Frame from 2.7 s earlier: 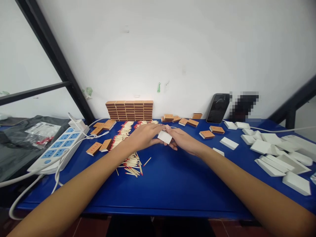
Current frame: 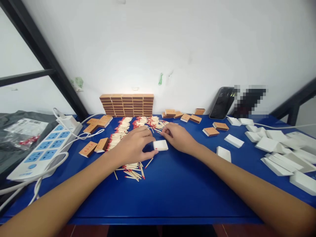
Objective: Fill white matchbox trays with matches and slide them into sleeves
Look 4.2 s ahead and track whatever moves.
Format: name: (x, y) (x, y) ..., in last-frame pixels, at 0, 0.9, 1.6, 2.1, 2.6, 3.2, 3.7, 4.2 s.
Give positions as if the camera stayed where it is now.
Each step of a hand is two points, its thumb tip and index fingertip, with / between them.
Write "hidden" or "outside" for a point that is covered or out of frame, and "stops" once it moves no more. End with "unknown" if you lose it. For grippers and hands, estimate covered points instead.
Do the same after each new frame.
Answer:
red-tipped match: hidden (157, 130) (164, 136) (159, 144) (160, 143) hidden hidden hidden
red-tipped match: hidden hidden hidden hidden hidden (158, 131) (159, 132) (158, 142)
right hand: (163, 133)/(165, 136) (161, 132)/(160, 132) (170, 134)/(171, 136) (165, 141)/(165, 143) (165, 139)/(167, 142) (161, 131)/(163, 132) (162, 131)/(163, 132) (164, 138)/(164, 140)

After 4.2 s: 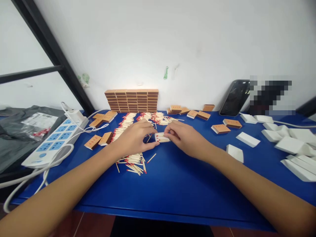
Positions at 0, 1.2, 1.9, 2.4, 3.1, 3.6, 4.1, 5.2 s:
white matchbox tray: (162, 138) (167, 143) (164, 137) (163, 140) (167, 144) (167, 143) (165, 141) (165, 139)
red-tipped match: hidden (175, 123) (176, 125) (164, 139) hidden hidden hidden hidden
small bunch of red-tipped matches: hidden hidden hidden hidden (166, 122) (171, 121) (173, 124) (172, 128)
left hand: (159, 142)/(158, 135) (163, 148)/(162, 142) (161, 143)/(159, 139) (161, 146)/(159, 141) (164, 148)/(162, 142) (164, 148)/(163, 143) (161, 145)/(160, 139) (162, 145)/(160, 140)
right hand: (167, 132)/(168, 135) (177, 123)/(179, 125) (178, 125)/(183, 129) (166, 139)/(169, 142) (169, 123)/(169, 124) (174, 120)/(176, 122) (179, 124)/(178, 126) (174, 130)/(178, 133)

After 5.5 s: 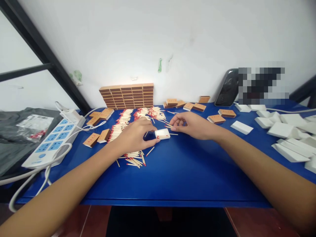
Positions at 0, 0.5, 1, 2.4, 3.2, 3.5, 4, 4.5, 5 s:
small bunch of red-tipped matches: (168, 125) (168, 125) (163, 135) hidden hidden hidden hidden hidden hidden
red-tipped match: (174, 134) (174, 134) (174, 134) (174, 134) (173, 130) (178, 126) (177, 123) (166, 135) hidden
right hand: (170, 129)/(171, 129) (169, 130)/(171, 131) (166, 135)/(166, 138) (173, 127)/(177, 131) (175, 129)/(179, 132) (182, 126)/(186, 127) (178, 125)/(182, 128) (167, 135)/(169, 138) (164, 122)/(164, 119)

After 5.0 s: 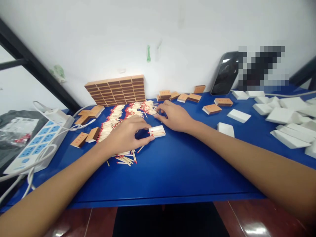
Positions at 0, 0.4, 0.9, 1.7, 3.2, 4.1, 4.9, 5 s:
small bunch of red-tipped matches: (154, 114) (153, 114) (154, 117) (159, 121) (163, 122) (163, 122) (162, 123) (162, 124)
right hand: (156, 116)/(157, 113) (155, 115)/(158, 114) (156, 118)/(158, 117) (164, 119)/(168, 122) (169, 122)/(172, 123) (169, 121)/(169, 122) (167, 123)/(168, 125) (166, 125)/(167, 125)

